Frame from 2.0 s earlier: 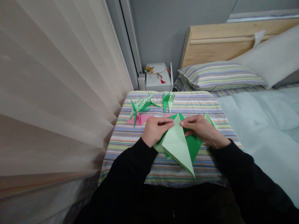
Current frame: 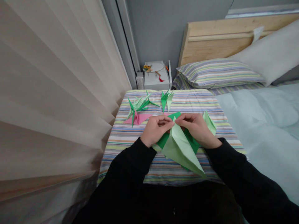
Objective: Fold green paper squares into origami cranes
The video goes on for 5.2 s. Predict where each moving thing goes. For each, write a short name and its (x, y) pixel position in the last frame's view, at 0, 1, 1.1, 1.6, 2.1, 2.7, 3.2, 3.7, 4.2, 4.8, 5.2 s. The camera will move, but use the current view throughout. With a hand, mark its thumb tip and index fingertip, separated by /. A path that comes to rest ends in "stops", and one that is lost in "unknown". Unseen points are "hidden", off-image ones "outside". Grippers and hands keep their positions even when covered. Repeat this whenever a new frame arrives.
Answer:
light green paper square: (181, 148) (178, 140) (178, 139) (176, 133) (177, 137) (183, 152) (178, 137) stops
left hand: (177, 124)/(174, 124) (168, 114)/(165, 114) (172, 118)/(168, 117) (170, 117)/(166, 116) (173, 121)/(167, 119) (180, 126)/(174, 124) (166, 115)/(165, 117) (172, 143)/(172, 125) (173, 146)/(171, 125) (172, 146)/(172, 125) (172, 145)/(172, 122)
right hand: (175, 121)/(177, 125) (172, 124)/(174, 128) (174, 122)/(176, 126) (173, 127)/(175, 131) (173, 128)/(178, 132) (173, 126)/(176, 131) (173, 125)/(176, 130) (174, 125)/(176, 129) (175, 126)/(174, 122) (176, 132)/(175, 125) (175, 131)/(169, 122)

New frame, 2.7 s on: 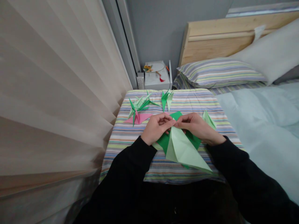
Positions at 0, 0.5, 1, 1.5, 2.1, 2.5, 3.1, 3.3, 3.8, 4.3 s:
light green paper square: (183, 151) (178, 137) stops
left hand: (180, 125)/(174, 123) (167, 114)/(165, 117) (172, 142)/(172, 125) (173, 145)/(172, 124) (172, 145)/(172, 125) (173, 144)/(172, 121) (171, 146)/(172, 122) (171, 146)/(173, 124) (172, 146)/(176, 125) unknown
right hand: (173, 125)/(177, 130) (173, 124)/(176, 129) (174, 124)/(176, 128) (175, 125)/(174, 121) (176, 131)/(175, 124) (175, 130)/(170, 121) (177, 137)/(173, 124) (180, 140)/(176, 126) (198, 142)/(187, 137) (207, 148)/(194, 146)

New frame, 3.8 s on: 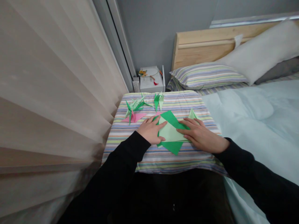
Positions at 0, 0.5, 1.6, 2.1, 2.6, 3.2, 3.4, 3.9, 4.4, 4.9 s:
light green paper square: (171, 133) (171, 133) (171, 133) (171, 133) (171, 133) (171, 133) (171, 133) (171, 133) (172, 129) (175, 141)
right hand: (185, 135)/(176, 132) (192, 139)/(182, 138) (202, 137)/(187, 135) (189, 140)/(182, 140) (179, 135)/(172, 132) (187, 132)/(175, 130) (195, 135)/(182, 134) (206, 142)/(194, 142) (191, 137)/(185, 132) (175, 113)/(178, 118)

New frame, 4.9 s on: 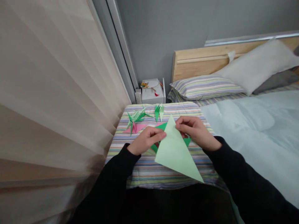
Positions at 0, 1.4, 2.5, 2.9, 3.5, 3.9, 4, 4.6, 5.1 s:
light green paper square: (177, 153) (169, 152) (169, 131) (170, 130) (173, 128) (160, 129) (161, 129) (164, 121) (160, 123)
left hand: (169, 133)/(163, 142) (167, 129)/(164, 130) (163, 126)/(161, 121) (161, 124)/(161, 120) (166, 130)/(166, 120) (162, 127)/(156, 127) (163, 127)/(155, 127) (153, 120)/(147, 116) (150, 119)/(155, 117)
right hand: (174, 126)/(177, 130) (164, 132)/(168, 136) (167, 127)/(168, 128) (169, 124)/(169, 126) (176, 118)/(178, 116) (168, 130)/(174, 113) (163, 137)/(169, 115) (174, 121)/(176, 124) (173, 121)/(176, 118)

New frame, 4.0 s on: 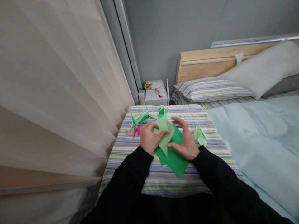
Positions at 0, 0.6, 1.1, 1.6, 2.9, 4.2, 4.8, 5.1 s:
light green paper square: (164, 133) (168, 124) (165, 127) (168, 134) (174, 138) (172, 141) (169, 139) (170, 127)
left hand: (167, 131)/(159, 130) (157, 123)/(151, 118) (155, 122)/(159, 120) (157, 122)/(161, 123) (171, 134)/(172, 132) (170, 133)/(168, 134) (165, 130)/(162, 135) (163, 127)/(160, 129)
right hand: (167, 142)/(175, 118) (180, 124)/(181, 128) (179, 126)/(182, 122) (177, 129)/(180, 119) (174, 133)/(177, 135) (170, 133)/(171, 135) (174, 129)/(174, 133) (184, 122)/(182, 126)

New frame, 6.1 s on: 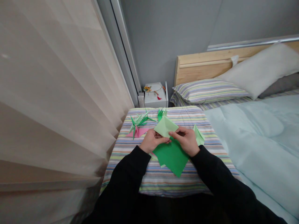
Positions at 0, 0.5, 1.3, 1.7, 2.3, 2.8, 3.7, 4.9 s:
light green paper square: (166, 127) (166, 123) (168, 130) (168, 130) (165, 130) (168, 129) (164, 128) (169, 137)
left hand: (171, 140)/(169, 137) (167, 134)/(164, 132) (164, 129)/(163, 130) (163, 129)/(162, 127) (161, 127)/(163, 127) (172, 140)/(170, 129) (158, 125)/(161, 128) (160, 126)/(165, 128)
right hand: (169, 132)/(173, 138) (175, 126)/(177, 132) (171, 130)/(174, 131) (171, 130)/(173, 128) (172, 131)/(173, 130) (173, 134)/(175, 131) (170, 137)/(172, 137) (174, 128)/(174, 127)

